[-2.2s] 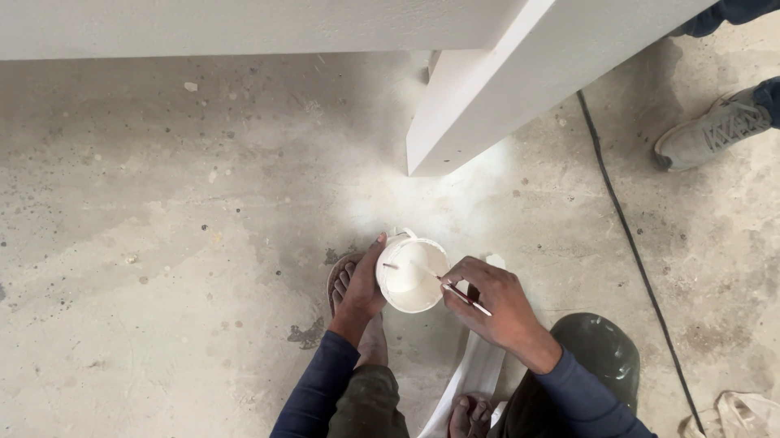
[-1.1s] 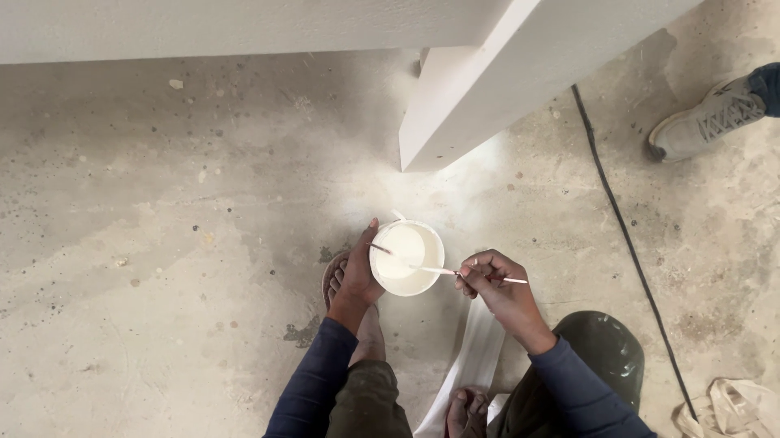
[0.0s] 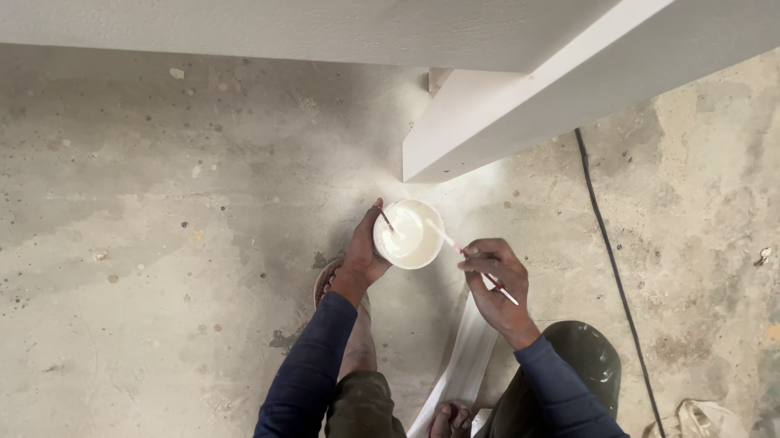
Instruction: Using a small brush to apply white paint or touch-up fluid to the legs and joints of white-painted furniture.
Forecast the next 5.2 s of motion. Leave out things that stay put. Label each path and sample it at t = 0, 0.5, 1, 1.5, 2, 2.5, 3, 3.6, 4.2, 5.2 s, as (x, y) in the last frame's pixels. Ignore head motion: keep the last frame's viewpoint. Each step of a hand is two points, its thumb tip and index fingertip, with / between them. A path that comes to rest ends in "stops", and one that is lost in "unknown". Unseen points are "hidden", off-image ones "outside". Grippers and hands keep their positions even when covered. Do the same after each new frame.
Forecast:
white paint cup with a dark stick inside: (408, 235) (404, 244) (401, 249) (398, 252) (399, 254) (395, 253) stops
thin paintbrush with white ends: (473, 262) (477, 217) (466, 217) (463, 218) (457, 218) stops
left hand: (376, 205)/(396, 202) (373, 215)/(393, 212) (369, 218)/(393, 220) (366, 220)/(391, 223) (367, 221)/(392, 224) (361, 220)/(387, 223) stops
right hand: (464, 271)/(459, 267) (472, 224)/(466, 217) (458, 221)/(457, 210) (455, 220)/(457, 206) (451, 222)/(451, 207) (451, 223)/(452, 205) (450, 223)/(451, 205) (446, 227)/(442, 209) (448, 225)/(447, 206) (450, 229)/(451, 211)

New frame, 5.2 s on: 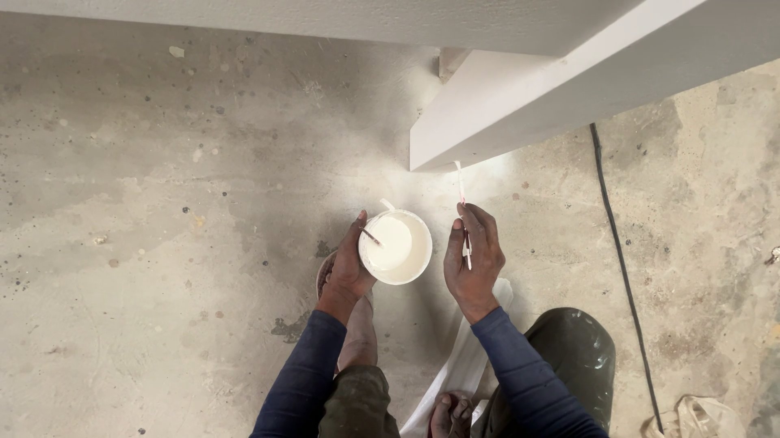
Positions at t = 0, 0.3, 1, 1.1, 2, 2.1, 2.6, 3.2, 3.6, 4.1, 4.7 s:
thin paintbrush with white ends: (464, 214) (466, 217) (464, 215) (466, 214) (464, 213) (465, 211) (468, 210) (474, 209) (474, 209) (474, 215) (509, 167)
right hand: (458, 223)/(459, 204) (459, 226)/(460, 209) (457, 220)/(459, 203) (457, 219)/(461, 200) (458, 217)/(461, 200) (460, 215)/(462, 198) (464, 213)/(464, 197) (467, 210)/(472, 191) (468, 211)/(472, 192) (470, 217)/(469, 204) (471, 166)/(490, 158)

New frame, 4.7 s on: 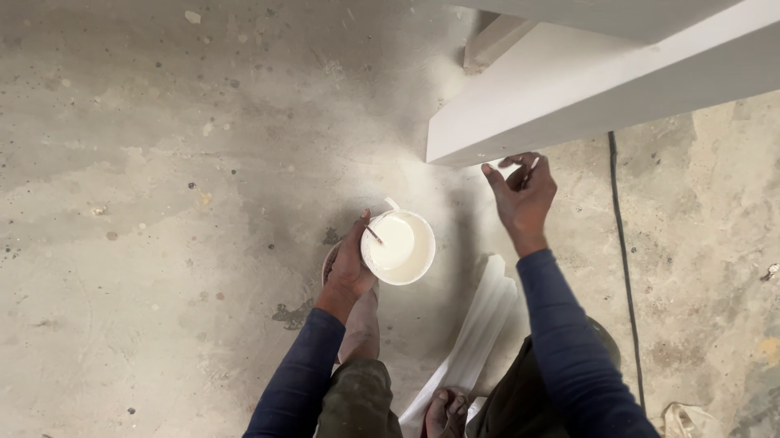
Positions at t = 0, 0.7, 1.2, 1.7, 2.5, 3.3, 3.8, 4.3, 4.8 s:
white paint cup with a dark stick inside: (399, 247) (387, 248) (378, 244) (391, 251) (389, 255) (392, 256) (392, 255) (392, 261) (387, 262)
thin paintbrush with white ends: (531, 168) (532, 162) (510, 165) (509, 163) (509, 165) (517, 162) (520, 175) (463, 264) (469, 264)
right hand: (493, 163)/(513, 156) (484, 164)/(501, 157) (475, 167)/(494, 143) (474, 162)/(503, 156) (472, 162)/(500, 160) (471, 165)/(495, 154) (477, 195)/(500, 183) (430, 287)/(439, 275) (440, 261)/(434, 267)

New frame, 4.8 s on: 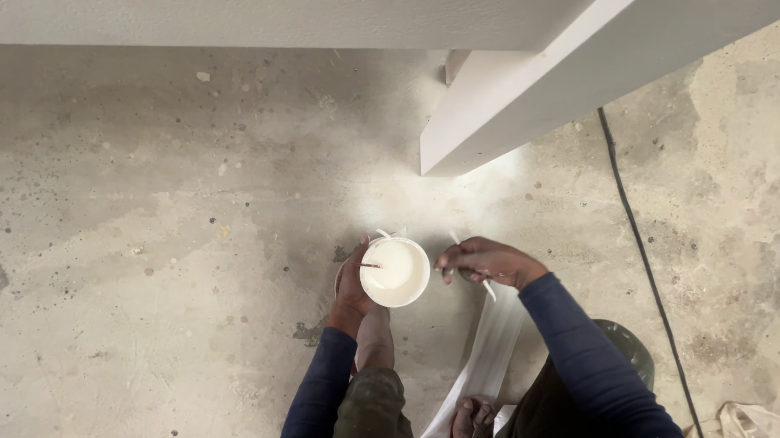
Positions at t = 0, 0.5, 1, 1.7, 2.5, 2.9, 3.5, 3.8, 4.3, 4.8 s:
white paint cup with a dark stick inside: (395, 271) (397, 267) (401, 266) (401, 267) (403, 266) (429, 235) (448, 213) (443, 219) (436, 227) (432, 225)
thin paintbrush with white ends: (473, 265) (487, 249) (439, 266) (452, 276) (462, 275) (494, 240) (506, 212) (512, 206) (505, 204) (500, 207)
left hand: (364, 239)/(386, 239) (365, 237)/(388, 237) (370, 237)/(393, 237) (369, 237)/(393, 236) (372, 235)/(394, 237) (396, 201)/(426, 205) (414, 183)/(439, 188) (409, 189)/(434, 194) (401, 196)/(427, 202) (397, 194)/(426, 202)
right hand: (443, 265)/(439, 272) (502, 223)/(479, 252) (429, 263)/(429, 267) (443, 279)/(438, 274) (475, 270)/(464, 270) (510, 242)/(495, 237) (521, 220)/(511, 213) (521, 209)/(511, 200) (509, 208)/(505, 196) (502, 209)/(503, 196)

